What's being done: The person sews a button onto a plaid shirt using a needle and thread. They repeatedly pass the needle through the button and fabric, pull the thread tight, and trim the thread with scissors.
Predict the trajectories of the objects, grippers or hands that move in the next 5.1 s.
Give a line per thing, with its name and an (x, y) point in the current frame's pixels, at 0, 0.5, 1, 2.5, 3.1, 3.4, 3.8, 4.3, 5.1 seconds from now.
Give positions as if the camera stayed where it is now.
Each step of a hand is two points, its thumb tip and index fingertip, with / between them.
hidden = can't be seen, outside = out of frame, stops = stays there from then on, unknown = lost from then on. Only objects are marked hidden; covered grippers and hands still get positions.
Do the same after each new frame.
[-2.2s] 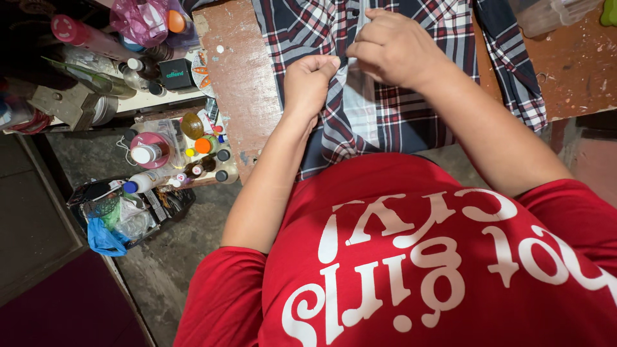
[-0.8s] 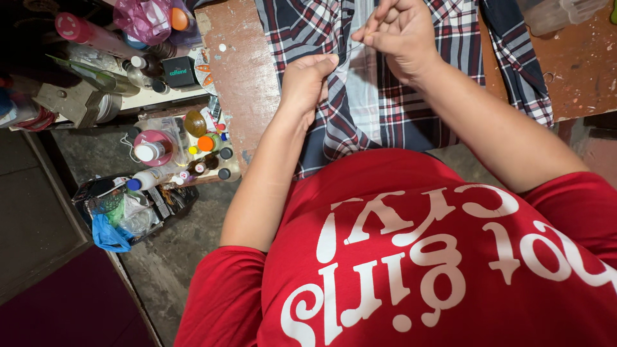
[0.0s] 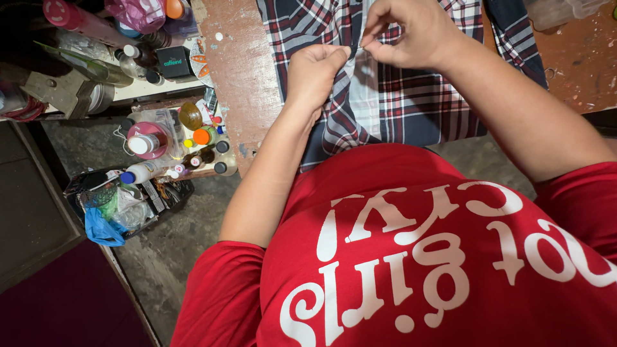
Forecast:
plaid shirt: (386, 56) (385, 62) (387, 68) (388, 48) (387, 45) stops
sewing needle with thread: (361, 44) (360, 46) (354, 52) (357, 45) (355, 45) (354, 49) (354, 59) (363, 47) (360, 51)
right hand: (367, 45)/(374, 34) (375, 48)/(384, 47) (367, 60)/(376, 56) (366, 52)/(384, 43) (359, 50)/(389, 23) (359, 57)/(361, 43) (354, 60)/(359, 57) (375, 29)/(375, 32) (367, 52)/(369, 48)

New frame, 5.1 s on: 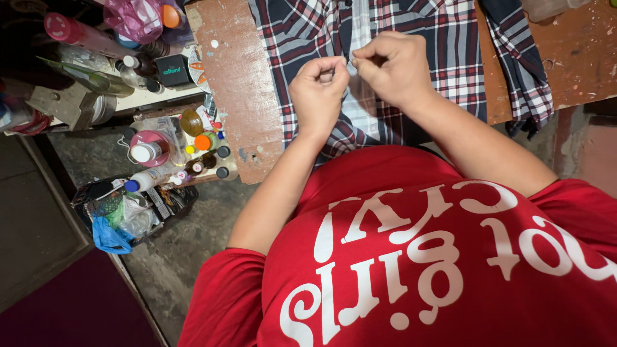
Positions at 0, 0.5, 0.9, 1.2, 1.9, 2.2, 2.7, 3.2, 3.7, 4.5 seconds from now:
plaid shirt: (376, 48) (384, 52) (358, 51) (363, 34) (366, 6) (362, 21) (371, 41) (398, 50) (396, 39) (392, 42)
small metal scissors: hidden hidden hidden (563, 72) (543, 67) (553, 55) (505, 58) (365, 86) (300, 52) (302, 59)
sewing needle with thread: (351, 58) (361, 46) hidden hidden hidden hidden hidden hidden hidden hidden
left hand: (342, 64)/(341, 61) (353, 68)/(342, 50) (363, 51)/(365, 43) (372, 57)/(369, 55) (361, 45)/(359, 46) (358, 58)/(353, 59) (323, 67)/(320, 70) (301, 77)/(295, 80) (275, 81)/(270, 84) (280, 86)/(276, 88)
right hand: (358, 58)/(360, 54) (364, 43)/(368, 40) (358, 48)/(364, 37) (447, 67)/(458, 49) (526, 80)/(531, 65) (535, 75)/(538, 74) (509, 62)/(483, 58) (369, 100)/(360, 106) (305, 73)/(295, 77) (306, 69)/(304, 79)

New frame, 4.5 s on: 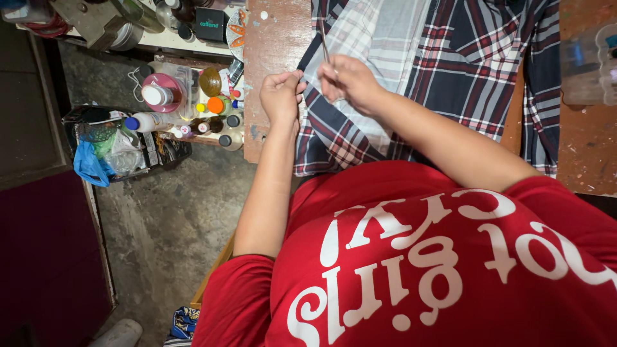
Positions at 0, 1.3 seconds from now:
small metal scissors: (327, 56) (321, 87)
right hand: (326, 66)/(321, 75) (327, 95)/(326, 105)

